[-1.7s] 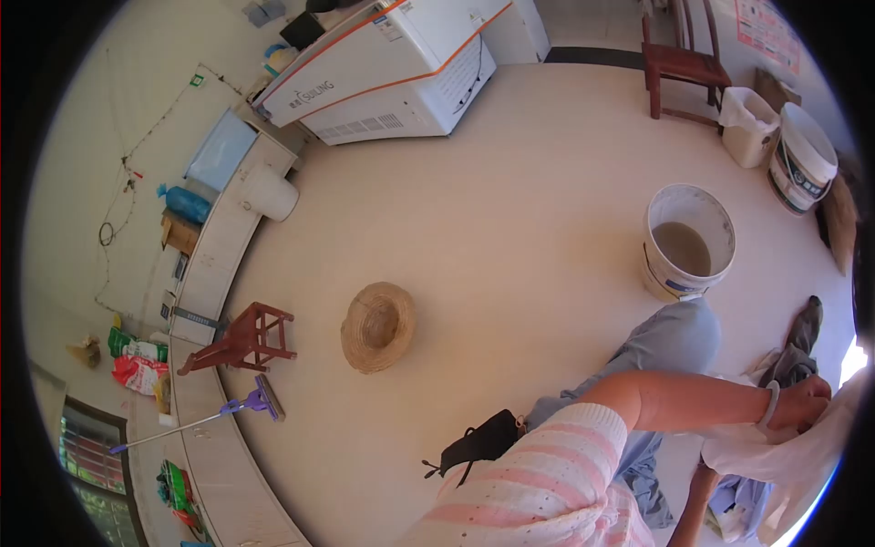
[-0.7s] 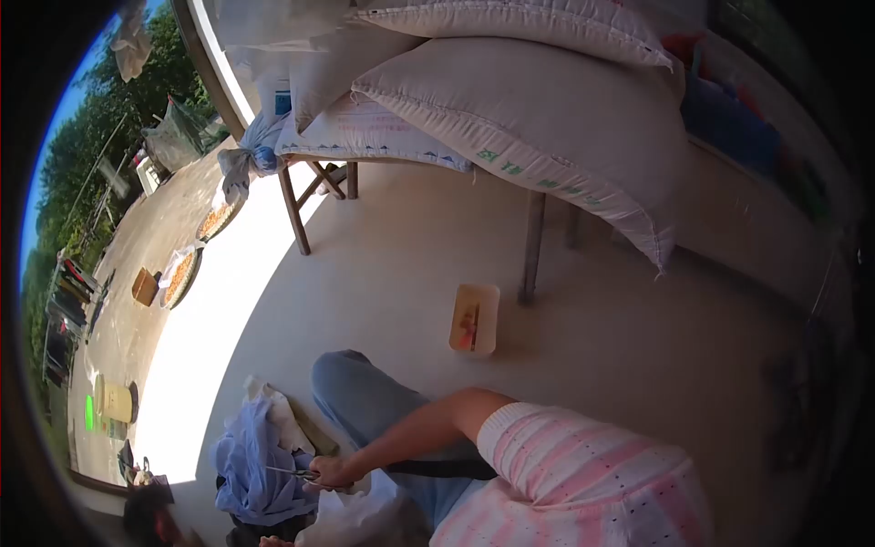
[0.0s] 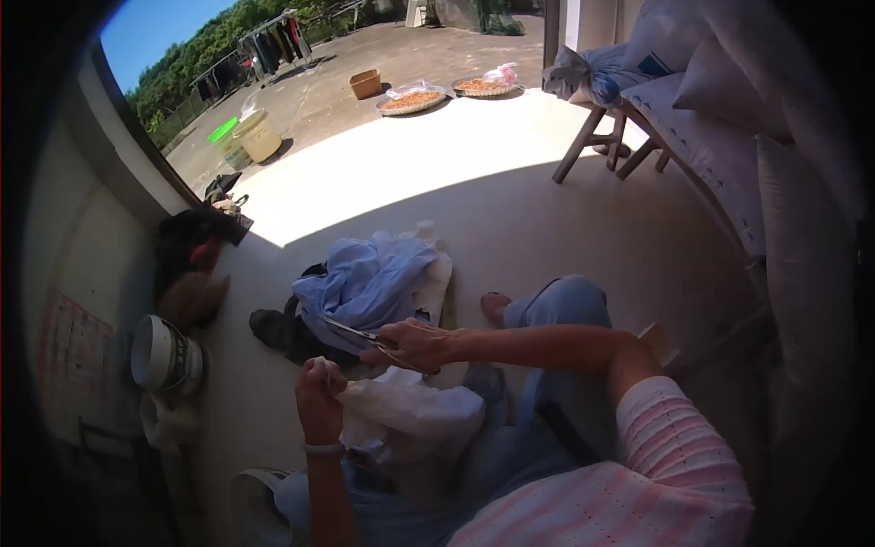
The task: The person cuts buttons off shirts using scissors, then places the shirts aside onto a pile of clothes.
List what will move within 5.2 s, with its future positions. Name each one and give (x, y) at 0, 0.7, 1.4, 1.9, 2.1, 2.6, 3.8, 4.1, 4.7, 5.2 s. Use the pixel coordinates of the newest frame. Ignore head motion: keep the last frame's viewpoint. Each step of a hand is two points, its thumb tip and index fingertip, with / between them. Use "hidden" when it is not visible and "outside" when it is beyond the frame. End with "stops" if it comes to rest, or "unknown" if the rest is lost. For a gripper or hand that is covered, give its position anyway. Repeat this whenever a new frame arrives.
metal scissors: (372, 339) (372, 361) (384, 377) (401, 383) (399, 382) (377, 348) (367, 330) (382, 369) (382, 383) (383, 383)
white shirt: (410, 413) (363, 390) (383, 396) (394, 390) (396, 389) (444, 406) (439, 400) (379, 394) (362, 400) (363, 400)
left hand: (321, 364)/(324, 367) (318, 371)/(328, 367) (350, 377)/(358, 378) (367, 382)/(372, 384) (365, 380)/(370, 382) (375, 380)/(386, 381) (369, 360)/(372, 359) (329, 369)/(335, 371) (325, 375)/(334, 377) (329, 376)/(335, 378)
right hand: (367, 360)/(395, 354) (375, 383)/(393, 354) (376, 394)/(414, 381) (389, 398)/(428, 394) (385, 398)/(424, 395) (378, 389)/(388, 367) (364, 356)/(379, 349) (373, 382)/(414, 391) (373, 394)/(423, 403) (374, 388)/(423, 400)

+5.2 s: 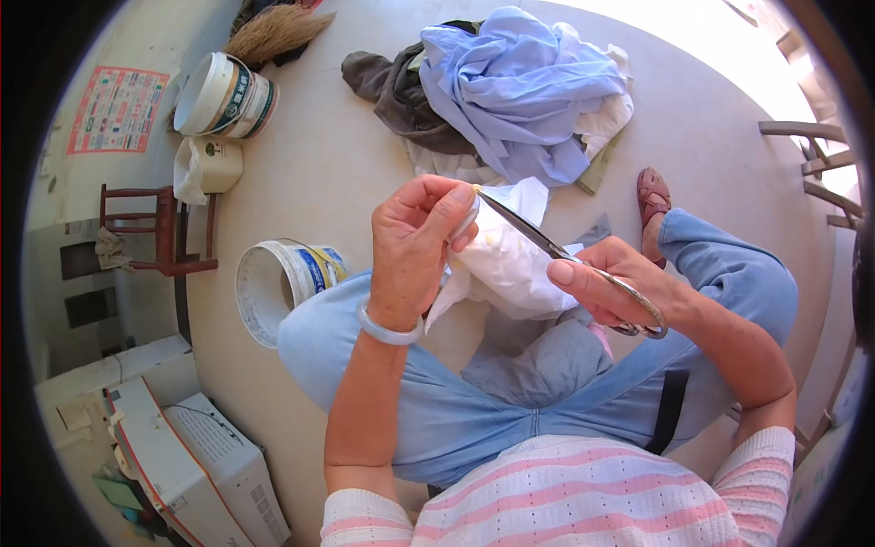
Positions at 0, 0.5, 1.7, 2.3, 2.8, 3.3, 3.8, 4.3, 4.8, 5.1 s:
metal scissors: (559, 254) (554, 247) (549, 169) (543, 177) (612, 130) (613, 130) (566, 238) (573, 238) (572, 246) (569, 254)
white shirt: (506, 263) (508, 263) (532, 287) (513, 273) (537, 244) (519, 253) (505, 266) stops
left hand: (462, 187)/(471, 195) (470, 199)/(477, 200) (484, 208)/(509, 223) (452, 197)/(475, 186) (505, 222)/(516, 223) (472, 224)/(473, 208) (459, 221)/(465, 189) (462, 214)/(467, 195) (474, 213)/(479, 206) (470, 211)/(473, 205)
right hand: (552, 266)/(598, 314) (559, 246)/(612, 319) (513, 229)/(544, 216) (517, 237)/(535, 228) (571, 162)/(570, 178) (573, 152)/(610, 176) (549, 274)/(605, 255) (558, 272)/(612, 253) (558, 281)/(619, 274) (554, 289)/(619, 284)

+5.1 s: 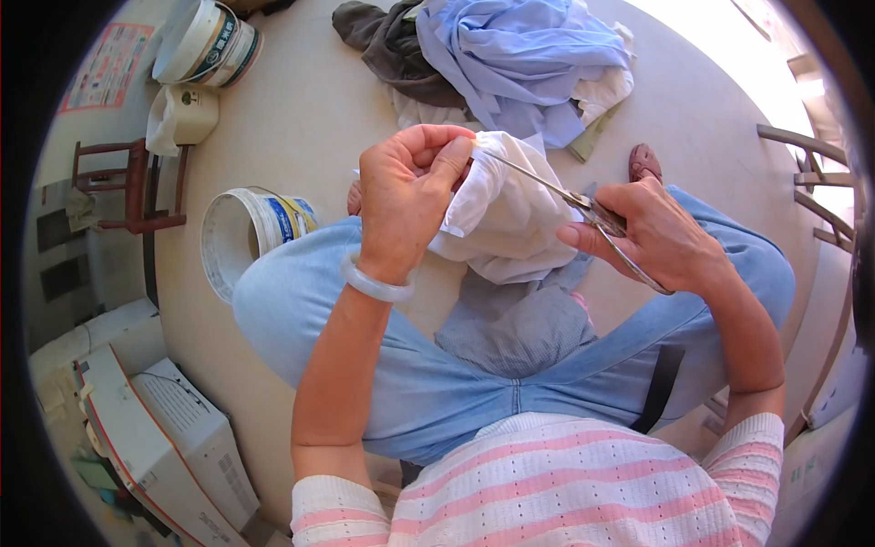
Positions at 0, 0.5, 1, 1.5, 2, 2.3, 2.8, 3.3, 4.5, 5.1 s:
metal scissors: (580, 202) (573, 206) (573, 196) (570, 206) (568, 218) (573, 220) (570, 216) (561, 220) (564, 108) (549, 173)
white shirt: (503, 212) (508, 216) (511, 214) (512, 212) (509, 217) (507, 217) (514, 217) (509, 217) (551, 239) (536, 239)
left hand: (472, 142)/(475, 138) (481, 149)/(484, 144) (480, 143)/(484, 142) (474, 139)/(488, 135) (471, 149)/(487, 148) (478, 152)/(491, 151) (482, 156)/(492, 157) (475, 148)/(487, 150) (528, 210)/(528, 199) (429, 253)/(435, 240)
right hand: (563, 239)/(629, 243) (554, 238)/(620, 255) (555, 229)/(615, 230) (551, 233)/(598, 258) (552, 240)/(581, 277) (558, 237)/(607, 278) (549, 240)/(601, 274) (544, 245)/(581, 269) (537, 169)/(559, 159) (567, 226)/(565, 207)

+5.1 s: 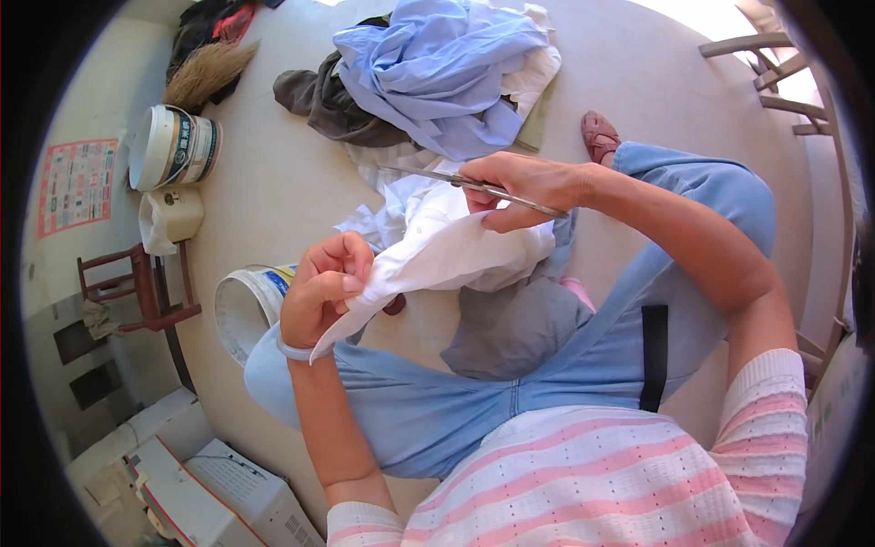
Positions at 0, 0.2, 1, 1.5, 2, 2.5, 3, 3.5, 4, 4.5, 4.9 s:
metal scissors: (462, 182) (472, 140) (452, 130) (452, 169) (447, 147) (477, 177) (483, 188) (479, 204) (471, 217) (469, 221) (464, 225)
white shirt: (458, 246) (455, 240) (447, 258) (448, 261) (453, 264) (439, 245) (430, 248) stops
left hand: (358, 288)/(365, 275) (367, 231)/(377, 222) (427, 184)/(447, 205) (410, 224)/(409, 223) (439, 234)/(454, 227) (383, 199)/(400, 193) (380, 198)/(393, 193) (389, 193)/(397, 178) (384, 204)/(397, 188) (382, 207)/(392, 190) (383, 209)/(394, 195)
right hand: (495, 223)/(488, 206) (492, 197)/(495, 184) (465, 209)/(468, 186) (471, 224)/(476, 194) (451, 226)/(474, 193) (463, 214)/(518, 186) (471, 226)/(531, 199) (472, 241)/(533, 218) (467, 233)/(534, 248) (465, 238)/(535, 258) (454, 239)/(524, 271)

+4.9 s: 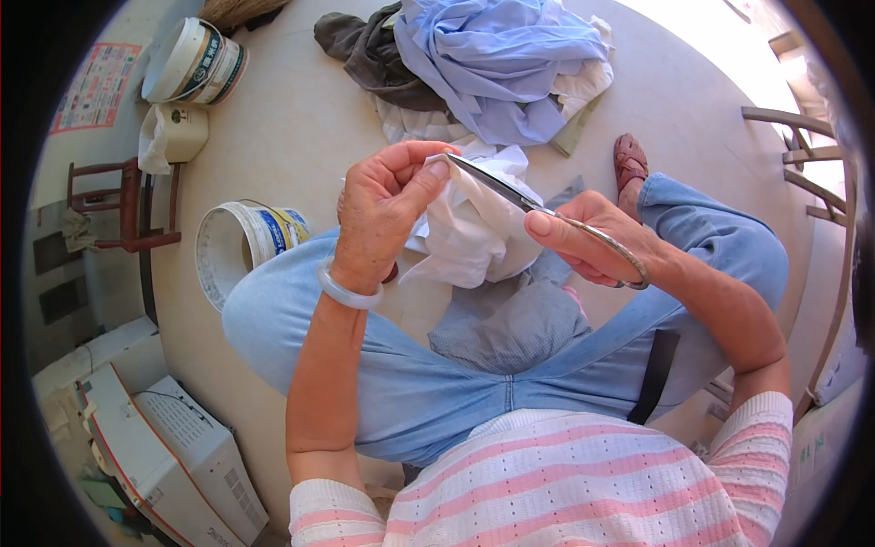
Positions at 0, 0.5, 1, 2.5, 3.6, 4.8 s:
metal scissors: (530, 206) (533, 206) (553, 158) (492, 143) (538, 108) (535, 183)
white shirt: (476, 226) (482, 224) (488, 224) (475, 230) (509, 229) (475, 218)
left hand: (444, 165)/(455, 154) (444, 164)/(458, 158) (463, 171)/(475, 169) (379, 173)/(399, 182) (479, 170)/(486, 173) (442, 140)/(451, 140)
right hand: (526, 217)/(571, 269) (532, 216)/(570, 269) (522, 229)/(555, 222) (498, 200)/(501, 184) (500, 157)/(537, 155) (522, 219)/(577, 226)

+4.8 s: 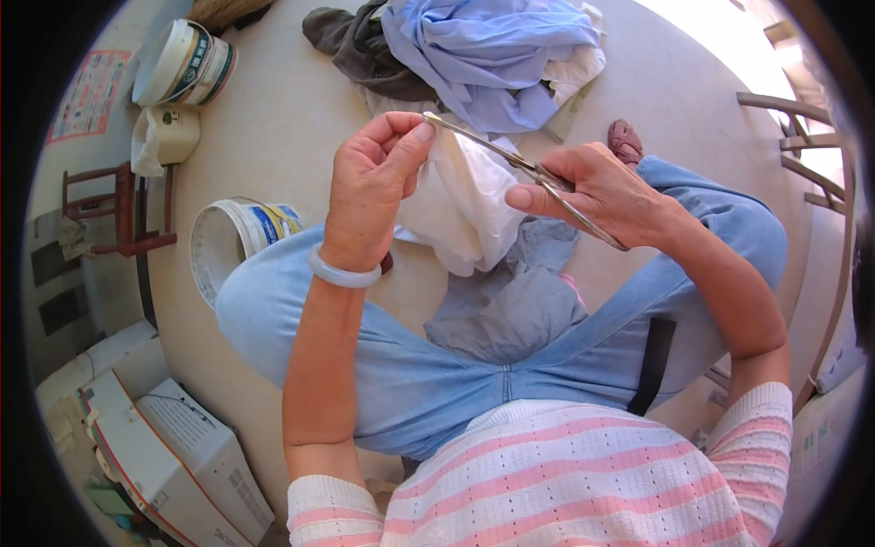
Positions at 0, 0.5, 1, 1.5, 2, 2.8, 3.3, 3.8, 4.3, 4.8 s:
metal scissors: (524, 165) (523, 173) (521, 180) (515, 187) (524, 198) (566, 130) (528, 123) (504, 142) (485, 142) (523, 97)
white shirt: (462, 202) (461, 205) (458, 208) (456, 208) (460, 211) (483, 218) (498, 233) (494, 244) (483, 225) (482, 224)
left hand: (425, 124)/(435, 124) (429, 133)/(442, 124) (428, 136)/(438, 131) (420, 139)/(431, 133) (439, 156)/(443, 153) (468, 173)/(474, 173) (508, 185)/(513, 179) (483, 170)/(496, 182) (420, 171)/(417, 197) (482, 177)/(485, 148)
right hand: (510, 202)/(568, 209) (524, 191)/(572, 230) (525, 190)/(574, 239) (508, 201)/(555, 253) (526, 198)/(579, 254) (529, 201)/(557, 187) (523, 173)/(540, 162) (500, 183)/(521, 166) (493, 196)/(500, 177) (501, 171)/(520, 158)

